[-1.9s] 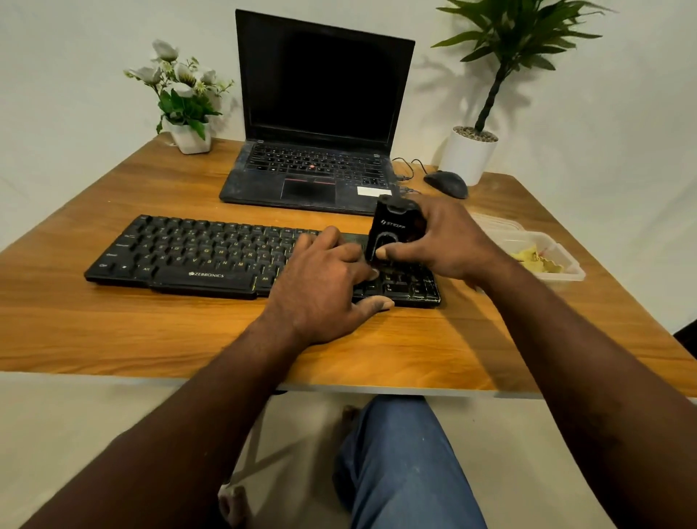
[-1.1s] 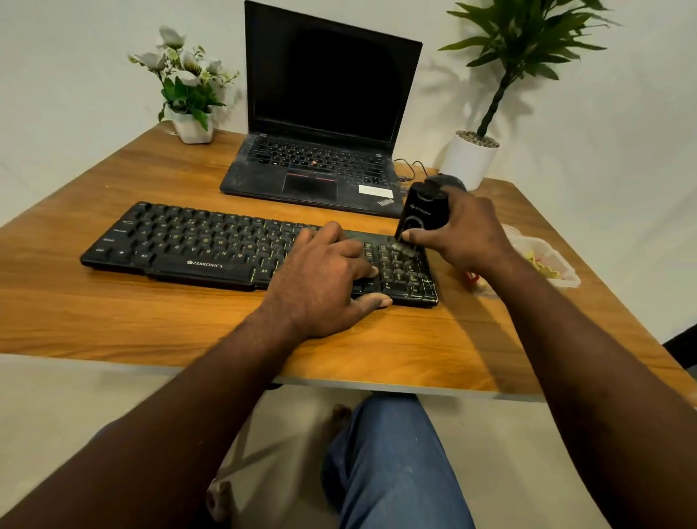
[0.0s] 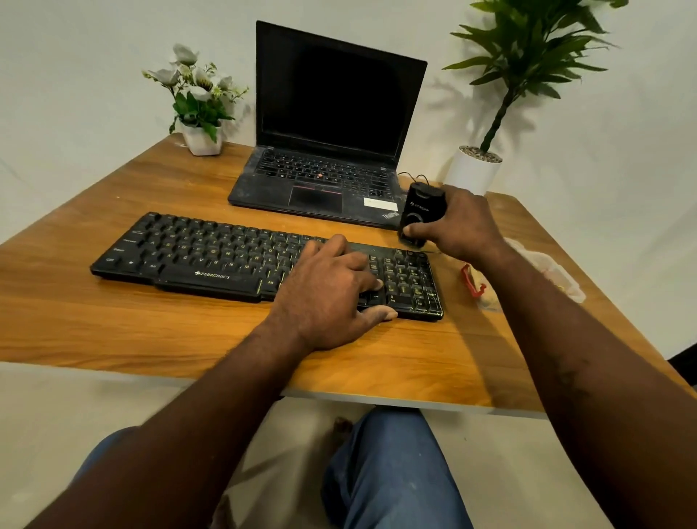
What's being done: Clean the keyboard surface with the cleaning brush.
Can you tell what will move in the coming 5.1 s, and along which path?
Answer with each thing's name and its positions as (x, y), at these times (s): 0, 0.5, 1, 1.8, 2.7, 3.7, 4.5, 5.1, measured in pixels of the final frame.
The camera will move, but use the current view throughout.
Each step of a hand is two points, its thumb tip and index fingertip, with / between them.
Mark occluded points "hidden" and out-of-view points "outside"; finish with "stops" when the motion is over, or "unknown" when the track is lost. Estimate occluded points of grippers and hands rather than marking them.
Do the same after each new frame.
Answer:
black handheld cleaning brush: (420, 213) (381, 217) (434, 222) (469, 278) (463, 271) (447, 234) (464, 295) (451, 314)
right hand: (406, 232)/(424, 198) (371, 237)/(380, 199) (425, 242)/(435, 205) (448, 288)/(481, 254) (439, 277)/(474, 237) (428, 245)/(459, 200) (435, 300)/(486, 256) (418, 313)/(484, 270)

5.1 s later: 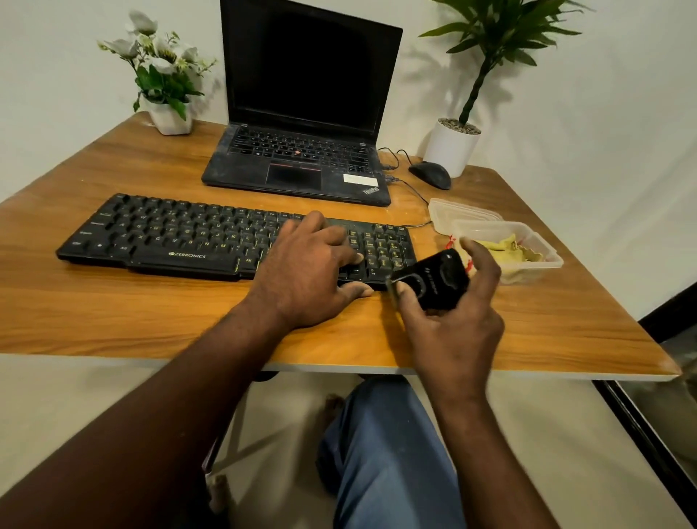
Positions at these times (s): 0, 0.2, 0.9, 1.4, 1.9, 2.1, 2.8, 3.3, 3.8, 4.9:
black handheld cleaning brush: (430, 282) (446, 278) (450, 273) (443, 265) (405, 237) (387, 237) (398, 223) (383, 222) (379, 205) (367, 203)
left hand: (375, 286)/(359, 250) (377, 287)/(361, 251) (376, 285)/(360, 249) (376, 285)/(360, 250) (374, 284)/(359, 250) (374, 284)/(356, 250) (373, 291)/(353, 230) (373, 291)/(348, 235) (373, 291)/(345, 237) (373, 290)/(345, 240)
right hand: (398, 283)/(461, 237) (418, 279)/(470, 247) (417, 274)/(464, 248) (416, 267)/(456, 238) (387, 244)/(418, 211) (373, 243)/(402, 206) (380, 234)/(406, 202) (368, 237)/(386, 199) (363, 225)/(378, 189) (358, 226)/(366, 191)

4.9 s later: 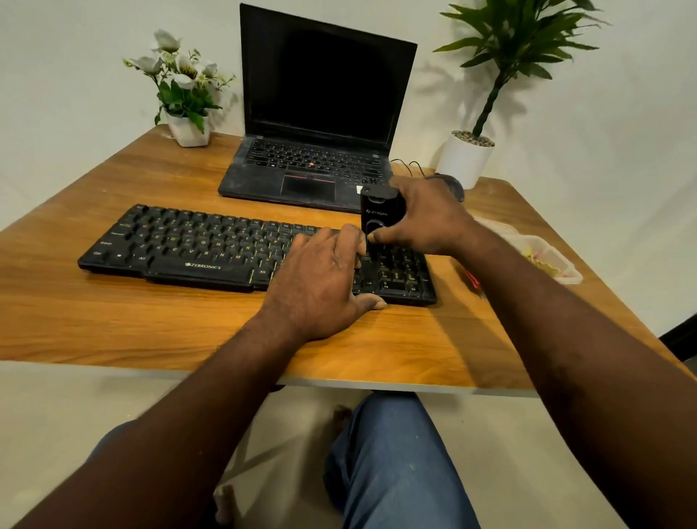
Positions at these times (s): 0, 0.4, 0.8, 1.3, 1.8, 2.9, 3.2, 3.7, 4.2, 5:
black handheld cleaning brush: (381, 216) (384, 220) (409, 216) (421, 242) (440, 232) (427, 236) (419, 213) (447, 232) (441, 222) (392, 231)
left hand: (388, 304)/(360, 253) (389, 302)/(360, 253) (390, 297)/(370, 264) stops
right hand: (373, 238)/(381, 204) (377, 243)/(380, 211) (395, 240)/(405, 206) (411, 264)/(417, 231) (424, 258)/(437, 221) (408, 257)/(427, 220) (402, 233)/(420, 194) (436, 260)/(450, 230) (431, 249)/(437, 216) (389, 251)/(397, 220)

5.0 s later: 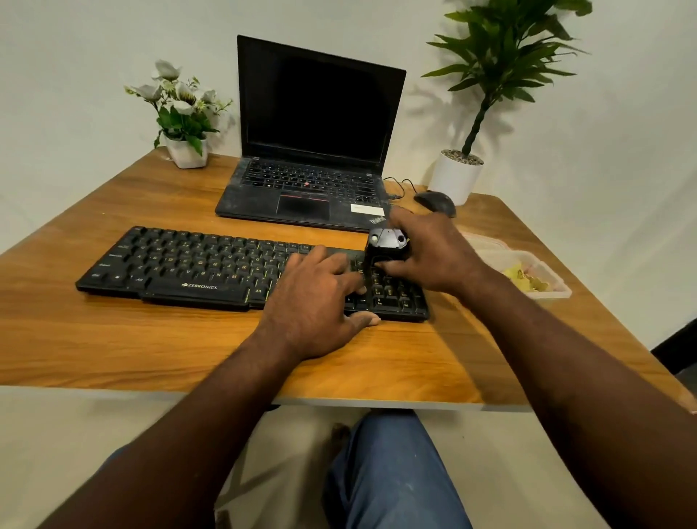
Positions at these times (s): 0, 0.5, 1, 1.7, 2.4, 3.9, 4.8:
black handheld cleaning brush: (384, 249) (388, 239) (380, 245) (431, 251) (389, 240) (389, 254) (416, 256)
right hand: (382, 268)/(389, 238) (385, 260)/(396, 232) (374, 265)/(383, 234) (425, 274)/(432, 243) (378, 263)/(391, 233) (380, 276)/(390, 243) (404, 283)/(418, 250)

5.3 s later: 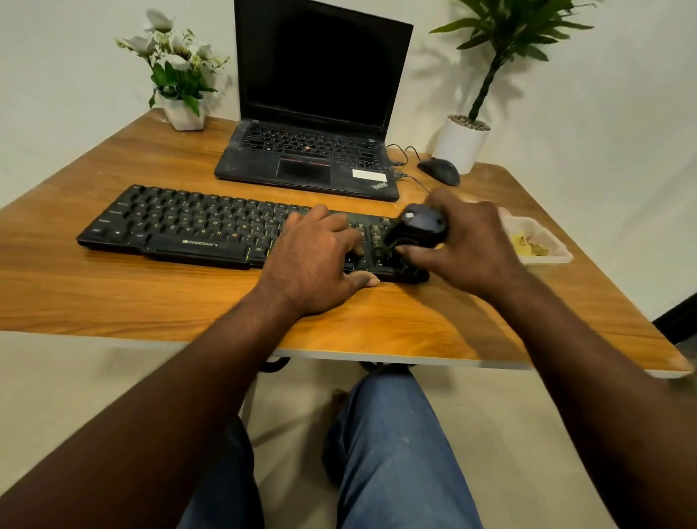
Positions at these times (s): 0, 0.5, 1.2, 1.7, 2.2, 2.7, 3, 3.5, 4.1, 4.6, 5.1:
black handheld cleaning brush: (415, 228) (427, 230) (436, 243) (422, 239) (375, 193) (336, 190) (369, 217) (385, 239) (370, 263) (153, 213) (294, 235)
left hand: (382, 276)/(359, 249) (383, 277)/(361, 249) (383, 277)/(359, 251) (383, 282)/(356, 236) (376, 278)/(342, 230) (368, 275)/(321, 215) (366, 276)/(319, 213) (360, 276)/(321, 221) (303, 258)/(286, 224) (104, 226)/(71, 193) (118, 237)/(83, 176)
right hand: (401, 251)/(418, 216) (410, 255)/(427, 222) (426, 271)/(436, 236) (409, 264)/(424, 232) (360, 217)/(374, 179) (326, 221)/(335, 187) (362, 239)/(365, 200) (370, 262)/(385, 219) (343, 271)/(371, 247) (136, 235)/(159, 195) (280, 262)/(297, 216)

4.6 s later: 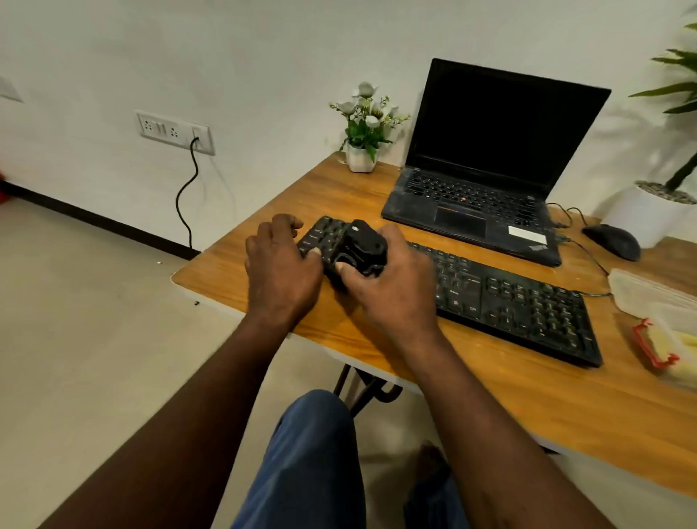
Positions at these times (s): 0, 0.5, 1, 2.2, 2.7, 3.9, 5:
black handheld cleaning brush: (357, 250) (463, 289) (335, 196) (304, 203) (385, 204) (298, 219) (471, 284)
left hand: (313, 250)/(299, 223) (320, 261)/(311, 212) (321, 261)/(297, 210) (319, 257)/(295, 215) (348, 257)/(314, 219) (277, 256)/(260, 220) (333, 267)/(346, 247)
right hand: (342, 264)/(364, 237) (445, 310)/(469, 272) (325, 217)/(338, 169) (309, 224)/(306, 186) (378, 220)/(390, 186) (294, 238)/(298, 199) (455, 306)/(472, 256)

